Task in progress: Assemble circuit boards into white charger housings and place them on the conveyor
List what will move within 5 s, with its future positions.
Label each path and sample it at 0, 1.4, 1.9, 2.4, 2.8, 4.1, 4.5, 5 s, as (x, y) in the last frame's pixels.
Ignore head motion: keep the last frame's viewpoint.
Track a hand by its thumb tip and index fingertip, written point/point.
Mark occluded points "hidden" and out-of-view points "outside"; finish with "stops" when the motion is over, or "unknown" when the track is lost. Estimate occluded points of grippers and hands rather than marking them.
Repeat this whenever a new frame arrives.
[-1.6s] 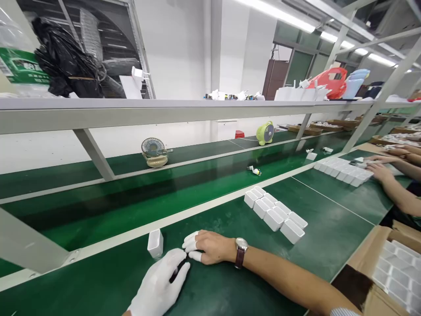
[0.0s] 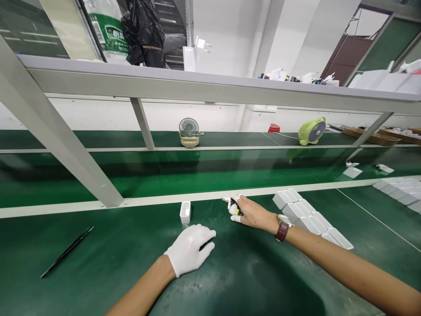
white charger housing: (185, 212) (192, 221) (200, 233) (201, 235) (202, 238) (207, 233) stops
circuit board with white plug: hidden (219, 221) (208, 232) (207, 231) (204, 234) (197, 230) (195, 220) (192, 220)
left hand: (211, 242)/(217, 236) (196, 226)/(193, 207) (205, 236)/(205, 216) (206, 238)/(209, 219) (209, 239)/(210, 235) (211, 240)/(210, 224) (205, 227)/(203, 216) (203, 236)/(203, 212)

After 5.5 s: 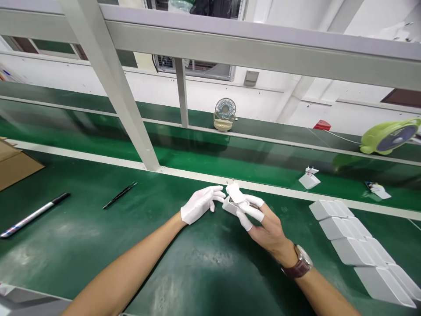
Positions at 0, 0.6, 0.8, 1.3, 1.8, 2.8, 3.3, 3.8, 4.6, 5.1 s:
white charger housing: hidden (257, 190) (256, 189) (274, 193) (254, 194) (252, 187) (204, 156) (159, 145) stops
circuit board with white plug: hidden (255, 185) (253, 183) (279, 180) (255, 183) (248, 183) (199, 153) (152, 138) stops
circuit board with white plug: (378, 190) (378, 190) (378, 190) (378, 190) (378, 190) (378, 190) (378, 190) (378, 190) (267, 173) (250, 197)
left hand: (215, 193)/(224, 188) (229, 203)/(229, 200) (229, 202)/(230, 200) (234, 222)/(231, 192) (235, 220)/(234, 196) (220, 191)/(213, 187) (192, 162)/(187, 158) (222, 193)/(217, 185) (223, 199)/(223, 194) (226, 200)/(226, 193)
right hand: (242, 217)/(238, 207) (235, 222)/(233, 207) (234, 222)/(230, 207) (244, 205)/(236, 202) (242, 206)/(233, 207) (240, 214)/(233, 206) (240, 214)/(233, 211) (248, 202)/(245, 192) (265, 172)/(266, 173) (273, 218)/(271, 201)

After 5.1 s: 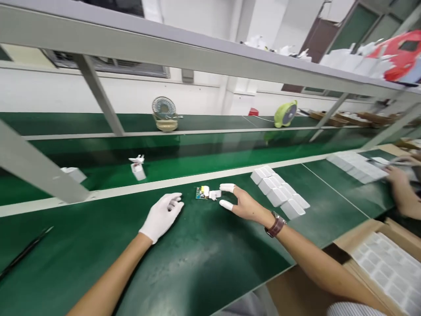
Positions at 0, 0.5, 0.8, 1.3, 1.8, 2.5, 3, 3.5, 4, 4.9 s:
circuit board with white plug: (207, 193) (207, 193) (207, 193) (203, 194) (206, 200) (203, 202) (204, 199) (198, 211) stops
white charger housing: (293, 209) (301, 220) (271, 219) (180, 209) (182, 212) (182, 209) (184, 212) (184, 213) stops
left hand: (183, 204)/(182, 197) (198, 220)/(203, 203) (202, 224)/(201, 203) (187, 215)/(183, 196) (187, 220)/(184, 201) (186, 217)/(174, 193) (192, 220)/(188, 198) (189, 217)/(186, 198) (190, 219)/(187, 201) (189, 218)/(188, 201)
right hand: (224, 203)/(221, 189) (311, 219)/(311, 219) (288, 226)/(283, 225) (200, 208)/(198, 191) (211, 202)/(206, 188) (211, 207)/(210, 203) (213, 204)/(207, 188) (207, 218)/(199, 204) stops

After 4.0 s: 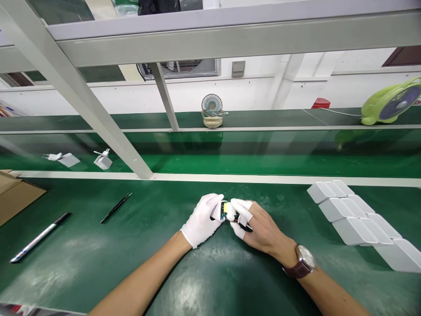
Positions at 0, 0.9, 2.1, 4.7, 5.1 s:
circuit board with white plug: (230, 212) (231, 211) (235, 218) (219, 214) (220, 216)
white charger housing: (217, 211) (219, 210) (223, 212) (226, 214) (228, 216)
left hand: (222, 215)/(222, 197) (222, 214)/(223, 197) (226, 221)/(228, 201) (217, 203)/(214, 198) (217, 214)/(212, 218)
right hand: (238, 223)/(231, 203) (239, 221)/(231, 202) (233, 226)/(234, 199) (227, 224)/(220, 214) (227, 224)/(220, 212)

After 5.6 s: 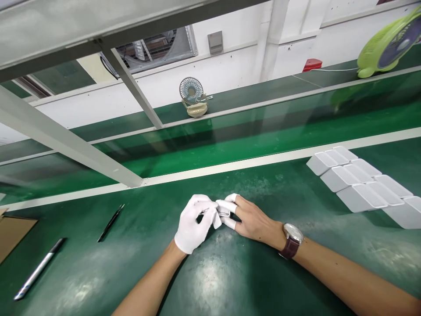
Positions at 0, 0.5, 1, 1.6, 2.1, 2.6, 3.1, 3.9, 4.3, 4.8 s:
circuit board with white plug: (215, 217) (226, 203) (234, 202) (242, 201) (241, 200) (240, 202) (228, 201) (212, 207) (216, 208) (226, 202)
white charger housing: (222, 211) (233, 203) (240, 204) (247, 203) (245, 203) (245, 206) (236, 207) (222, 213) (227, 211) (235, 210)
left hand: (211, 210)/(215, 206) (212, 208)/(209, 205) (248, 273)/(243, 246) (231, 215)/(231, 201) (231, 211)/(230, 199) (225, 208)/(223, 194) (212, 203)/(212, 191) (221, 213)/(209, 186) (217, 206)/(226, 195) (211, 202)/(207, 185)
right hand: (225, 219)/(218, 204) (232, 210)/(225, 188) (242, 201)/(229, 186) (237, 209)/(227, 189) (234, 210)/(226, 188) (234, 211)/(226, 188) (232, 211)/(224, 200) (233, 211)/(221, 205) (233, 212)/(222, 205) (234, 209)/(226, 193)

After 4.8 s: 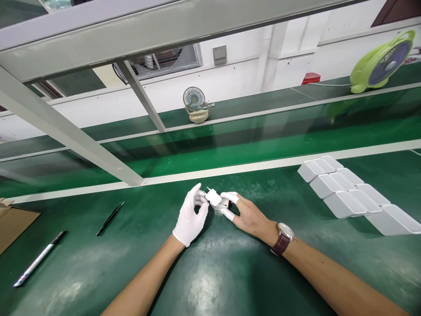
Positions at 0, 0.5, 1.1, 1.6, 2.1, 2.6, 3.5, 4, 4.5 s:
circuit board with white plug: (212, 197) (204, 198) (194, 207) (152, 207) (147, 206) (196, 193) (220, 142) stops
white charger housing: (221, 205) (209, 213) (206, 223) (172, 210) (168, 209) (211, 195) (223, 150) stops
white charger housing: (344, 205) (344, 205) (344, 205) (344, 205) (344, 205) (344, 205) (344, 205) (344, 205) (297, 182)
left hand: (206, 203)/(203, 186) (205, 203)/(215, 195) (217, 215)/(215, 202) (195, 191)/(197, 197) (195, 192)/(197, 198) (205, 190)/(201, 185) (200, 165)/(193, 159) (360, 223)/(377, 214) (316, 189)/(306, 183)
right hand: (226, 209)/(220, 194) (228, 200)/(222, 199) (222, 210)/(218, 196) (224, 222)/(214, 210) (224, 216)/(217, 206) (219, 225)/(212, 217) (219, 221)/(216, 215) unknown

